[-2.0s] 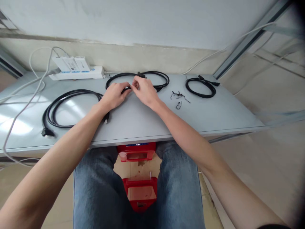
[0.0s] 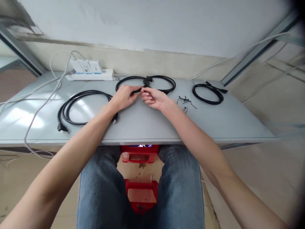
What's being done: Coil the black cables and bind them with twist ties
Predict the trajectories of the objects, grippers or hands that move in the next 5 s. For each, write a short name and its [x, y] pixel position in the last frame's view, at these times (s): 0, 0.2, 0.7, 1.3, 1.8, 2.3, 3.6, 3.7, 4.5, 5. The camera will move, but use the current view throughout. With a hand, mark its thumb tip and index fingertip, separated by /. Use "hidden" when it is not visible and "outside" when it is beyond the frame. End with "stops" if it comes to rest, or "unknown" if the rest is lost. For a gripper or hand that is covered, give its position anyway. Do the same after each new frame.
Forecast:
left hand: [140, 94]/[142, 92] [138, 92]/[140, 94] [139, 91]/[137, 95] [138, 91]/[139, 93] [137, 93]/[138, 96] [138, 92]/[138, 96] [138, 93]/[140, 93] [138, 93]/[140, 94] [138, 93]/[139, 97] [137, 93]/[137, 96]
right hand: [142, 89]/[143, 90] [140, 89]/[142, 94] [141, 89]/[140, 92] [141, 90]/[140, 93] [141, 91]/[142, 98] [141, 89]/[142, 89] [145, 90]/[139, 92] [145, 91]/[140, 93] [141, 91]/[145, 89] [139, 92]/[141, 92]

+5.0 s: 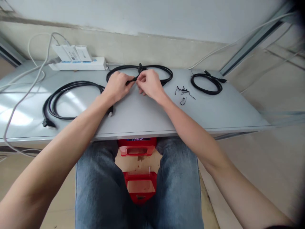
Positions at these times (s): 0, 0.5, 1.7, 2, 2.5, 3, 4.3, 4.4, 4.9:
right hand: [135, 82]/[137, 82] [139, 83]/[137, 84] [136, 87]/[136, 87] [138, 83]/[134, 83] [136, 81]/[134, 84] [138, 82]/[135, 83] [142, 81]/[136, 80] stops

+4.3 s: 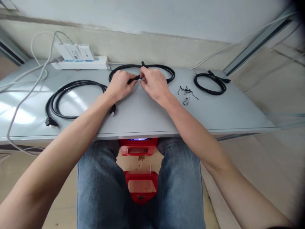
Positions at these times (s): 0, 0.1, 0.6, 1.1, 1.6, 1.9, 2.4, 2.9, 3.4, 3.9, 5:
right hand: [144, 81]/[138, 79] [144, 80]/[138, 79] [145, 80]/[139, 81] [141, 78]/[140, 78] [144, 79]/[139, 81] [141, 79]/[138, 81] [143, 79]/[137, 82] [143, 80]/[136, 76] [144, 79]/[137, 79] [143, 77]/[139, 82] [143, 82]/[143, 85]

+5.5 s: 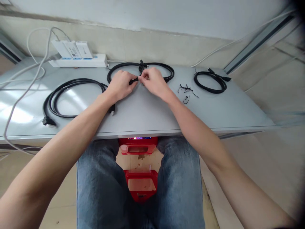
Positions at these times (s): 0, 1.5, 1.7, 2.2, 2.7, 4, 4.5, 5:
small coiled black cable: [124, 73] [122, 70] [123, 69] [123, 69] [124, 65] [125, 69] stops
loosely coiled black cable: [159, 73] [159, 73] [158, 71] [158, 71] [159, 60] [130, 65] [132, 69] [133, 74]
left hand: [136, 83]/[135, 87] [133, 73]/[131, 79] [132, 74]/[134, 79] [131, 76]/[133, 79] [129, 75]/[131, 77] [114, 60]/[113, 61] [120, 66]/[111, 68] [123, 68]/[109, 72]
right hand: [137, 78]/[140, 82] [151, 75]/[150, 74] [147, 80]/[149, 79] [148, 80]/[150, 81] [156, 61]/[160, 64] [133, 62]/[140, 72] [142, 59]/[150, 49] [149, 72]/[153, 66]

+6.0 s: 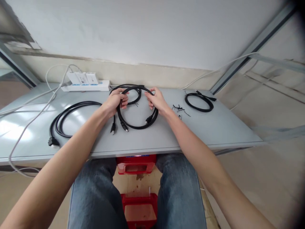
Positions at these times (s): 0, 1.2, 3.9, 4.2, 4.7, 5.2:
loosely coiled black cable: [137, 107] [135, 112] [135, 114] [133, 112] [132, 111] [131, 108]
black twist tie: [180, 117] [180, 117] hidden [164, 76] [147, 86] [145, 90]
left hand: [128, 99]/[127, 93] [123, 99]/[124, 96] [125, 102]/[125, 98] [123, 101]/[123, 98] [121, 98]/[121, 94] [119, 96]/[119, 92]
right hand: [143, 93]/[149, 93] [180, 92]/[177, 89] unknown

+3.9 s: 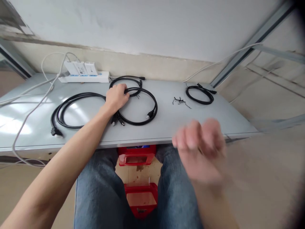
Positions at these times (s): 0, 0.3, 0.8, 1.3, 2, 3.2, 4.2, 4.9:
loosely coiled black cable: [136, 106] [134, 105] [133, 103] [132, 101] [132, 101] [134, 97] stops
black twist tie: hidden [167, 66] [149, 77] [146, 81] [148, 81] [150, 85] [152, 77] [151, 81]
left hand: [126, 94]/[125, 90] [124, 93]/[124, 90] [122, 89]/[122, 86] [120, 87]/[120, 84] [120, 87]/[122, 84] [120, 83]/[121, 82] [120, 84]/[122, 83] [121, 84]/[122, 84]

